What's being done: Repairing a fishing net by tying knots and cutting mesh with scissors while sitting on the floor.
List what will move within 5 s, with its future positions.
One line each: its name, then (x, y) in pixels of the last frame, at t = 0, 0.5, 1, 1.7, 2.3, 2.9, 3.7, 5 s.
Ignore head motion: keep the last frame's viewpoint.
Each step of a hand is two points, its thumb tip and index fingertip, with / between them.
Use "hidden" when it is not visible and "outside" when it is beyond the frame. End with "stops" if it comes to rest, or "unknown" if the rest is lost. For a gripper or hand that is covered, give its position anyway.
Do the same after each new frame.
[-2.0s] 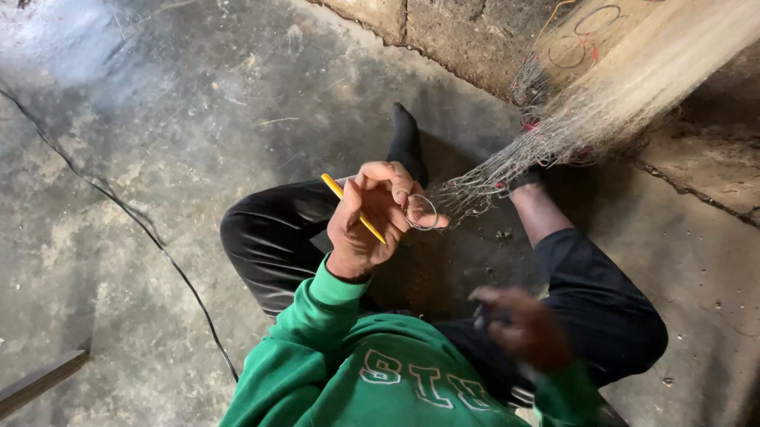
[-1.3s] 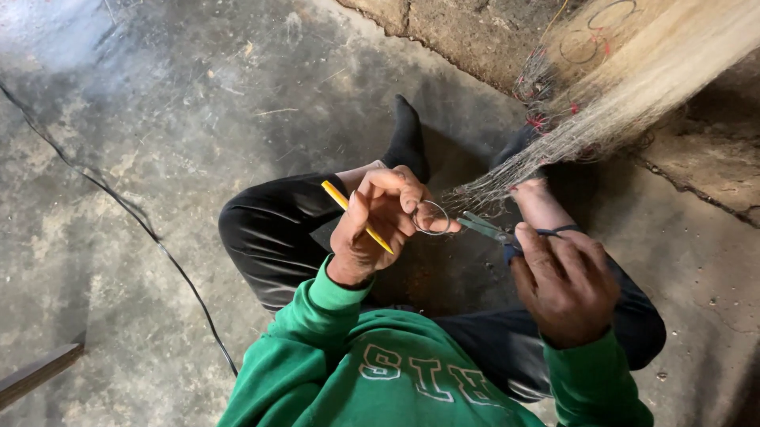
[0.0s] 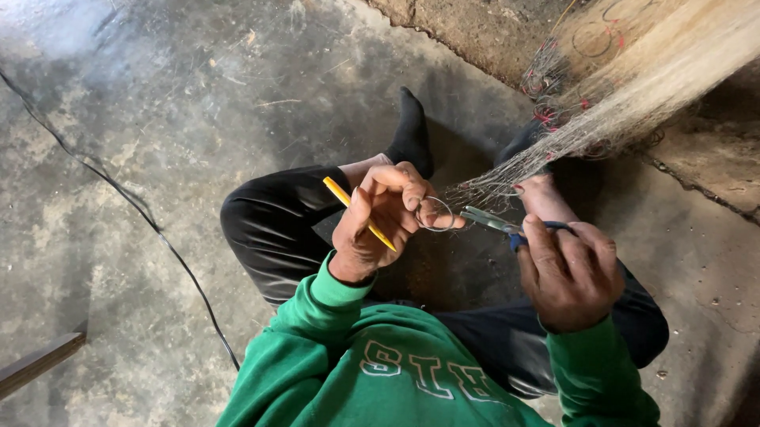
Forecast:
yellow netting needle: (360, 213) (361, 213) (362, 211) (356, 188) (334, 170) (342, 164) (334, 167) (372, 170)
blue-handled scissors: (511, 230) (507, 226) (507, 224) (493, 272) (457, 225) (452, 227) (474, 230) (474, 230)
white fishing net with metal rings: (617, 101) (616, 99) (616, 98) (624, 97) (681, 53) (657, 68) (635, 86) (631, 91)
left hand: (357, 192)/(408, 183) (366, 193)/(409, 196) (369, 193)/(412, 194) (346, 153)/(392, 148) (308, 125)/(355, 115) (319, 118)/(364, 111) (314, 119)/(355, 113) (357, 127)/(398, 125)
right hand: (523, 234)/(528, 219) (522, 231)/(528, 217) (522, 231)/(528, 216) (495, 279)/(497, 256) (453, 232)/(452, 210) (454, 238)/(451, 230) unknown

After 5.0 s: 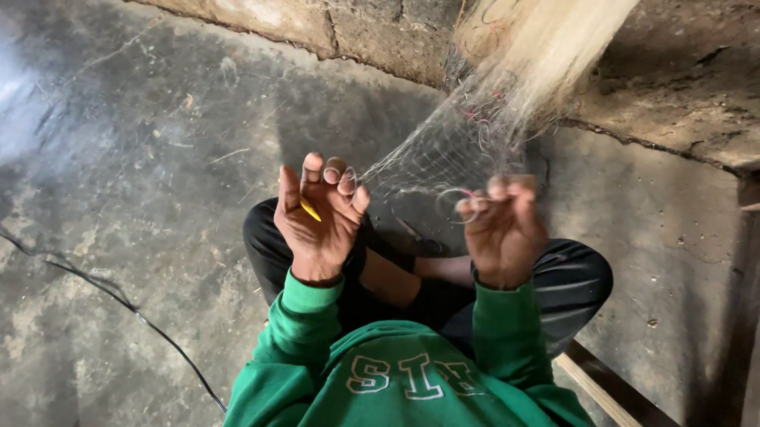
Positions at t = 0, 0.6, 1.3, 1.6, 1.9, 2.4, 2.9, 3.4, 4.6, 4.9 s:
yellow netting needle: (306, 208) (308, 204) (320, 217) (309, 211) (350, 197) (392, 205) (377, 193) (330, 187) (413, 218) (422, 196)
white fishing net with metal rings: (513, 83) (517, 86) (526, 74) (521, 77) (534, 80) (536, 70) (547, 60) (534, 63) (543, 66) (553, 58)
left hand: (283, 171)/(317, 161) (286, 170)/(318, 162) (301, 181)/(338, 177) (288, 173)/(322, 166) (353, 171)/(375, 176) (394, 176)/(418, 206) (388, 165)/(411, 170) (330, 154)/(361, 157) (429, 184)/(459, 197) (445, 170)/(465, 190)
right hand: (528, 198)/(517, 190) (529, 221)/(518, 213) (469, 166)/(441, 160) (533, 189)/(523, 180) (463, 213)/(441, 202) (425, 208)/(415, 184) (437, 221)/(425, 190) (491, 156)/(436, 138) (446, 200)/(445, 189) (451, 203)/(457, 185)

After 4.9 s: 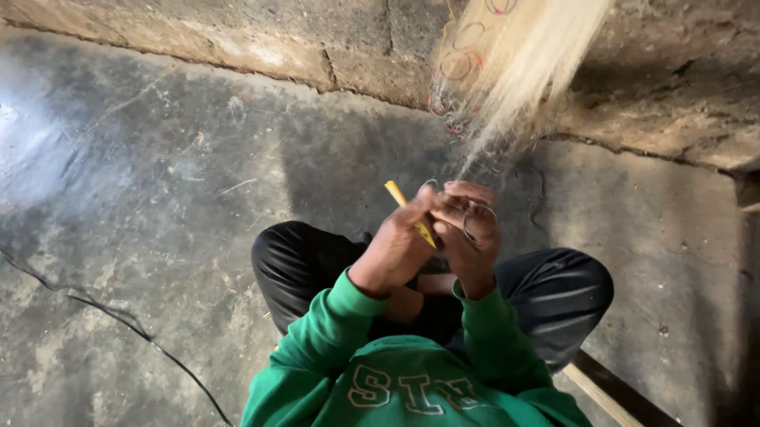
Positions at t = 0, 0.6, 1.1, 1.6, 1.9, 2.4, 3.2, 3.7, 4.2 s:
yellow netting needle: (411, 213) (387, 210) (337, 200) (345, 173) (377, 229) (394, 204) (331, 199) (333, 174) (338, 168)
white fishing net with metal rings: (517, 83) (516, 79) (504, 74) (510, 85) (516, 88) (518, 78) (508, 71) (508, 84) (514, 87)
left hand: (430, 188)/(450, 205) (394, 186)/(409, 188) (347, 172)/(368, 175) (358, 152)/(371, 155) (391, 211)/(415, 219) (412, 180)/(434, 188) (336, 169)/(359, 183) (345, 151)/(363, 159) (359, 149)/(377, 163)
right hand: (437, 218)/(441, 201) (457, 227)/(443, 220) (577, 146)/(550, 125) (497, 212)/(490, 212) (430, 212)/(425, 210) (414, 204)/(417, 199) (523, 149)/(483, 113) (572, 203)/(560, 161) (613, 231)/(592, 232)

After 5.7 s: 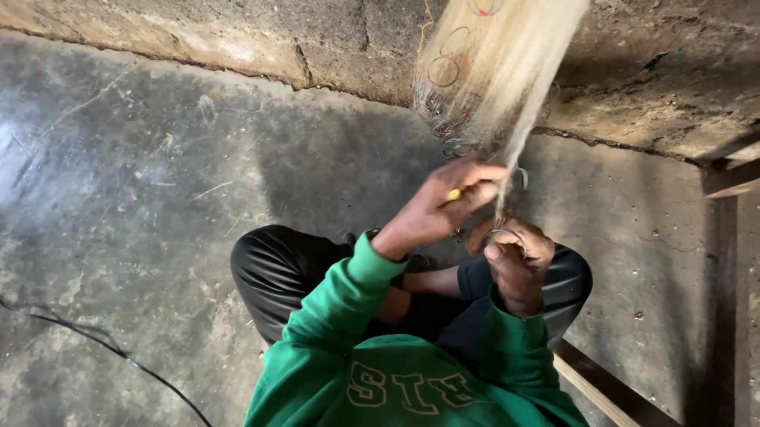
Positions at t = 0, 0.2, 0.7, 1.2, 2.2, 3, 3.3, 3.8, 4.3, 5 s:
yellow netting needle: (455, 195) (449, 221) (442, 231) (411, 227) (453, 193) (418, 184) (415, 187) (363, 192) (357, 173) (452, 204)
left hand: (489, 191)/(506, 171) (470, 185)/(478, 175) (463, 198)/(457, 188) (422, 210)/(441, 191) (467, 171)/(496, 189) (428, 159)/(442, 162) (424, 159)/(439, 155) (366, 160)/(395, 167) (357, 144)/(379, 143) (468, 184)/(489, 197)
right hand: (485, 244)/(491, 253) (501, 246)/(505, 250) (497, 236)/(497, 234) (595, 227)/(570, 240) (524, 246)/(515, 255) (538, 230)/(527, 219) (514, 214)/(501, 205) (555, 138)/(525, 136) (614, 209)/(595, 218) (522, 219)/(504, 226)

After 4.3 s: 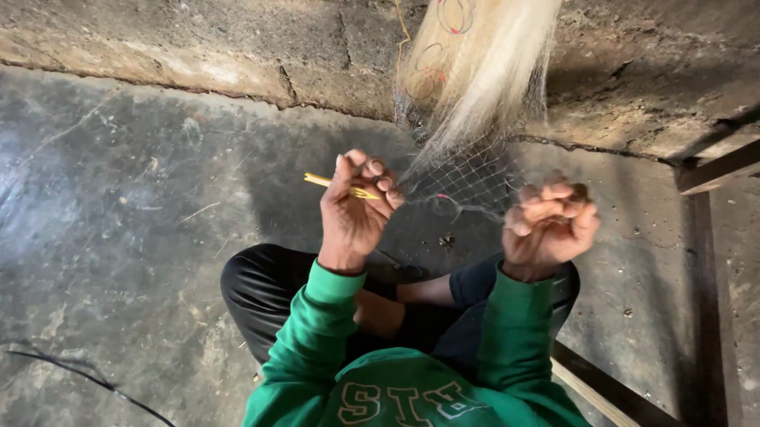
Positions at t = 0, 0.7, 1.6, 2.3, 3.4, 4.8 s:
yellow netting needle: (342, 186) (438, 211) (354, 190) (320, 167) (392, 215) (300, 180)
white fishing net with metal rings: (481, 89) (477, 91) (474, 90) (474, 95) (473, 88) (463, 100)
left hand: (341, 158)/(362, 156) (451, 191)/(473, 203) (366, 164)/(389, 168) (325, 141)/(344, 140) (409, 191)/(426, 199) (313, 158)/(327, 158)
right hand: (591, 208)/(573, 217) (504, 223)/(488, 230) (453, 196)/(424, 198) (572, 195)/(565, 182) (502, 221)/(490, 209) (592, 228)/(574, 231)

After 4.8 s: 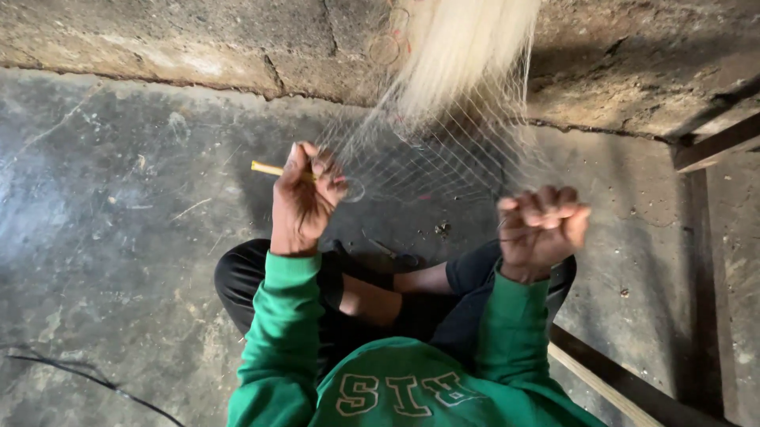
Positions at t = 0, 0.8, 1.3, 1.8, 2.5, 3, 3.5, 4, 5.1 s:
yellow netting needle: (286, 173) (409, 210) (364, 220) (316, 229) (299, 211) (315, 206) (337, 222) (323, 228) (312, 221)
white fishing net with metal rings: (451, 83) (457, 95) (450, 102) (442, 94) (437, 105) (451, 107) (459, 104) (447, 96) (433, 118)
left hand: (298, 150)/(313, 150) (411, 183)/(462, 202) (386, 201)/(398, 206) (344, 209)/(355, 210) (318, 192)/(328, 192) (330, 187)/(341, 192) (351, 198)/(363, 201) (339, 202)/(353, 207) (330, 198)/(346, 199)
right hand: (587, 211)/(569, 215) (493, 231)/(475, 241) (477, 214)/(456, 216) (451, 128)/(427, 138) (608, 211)/(588, 205) (569, 213)/(562, 201) (550, 193)/(542, 181) (423, 190)/(392, 196) (448, 200)/(435, 212)

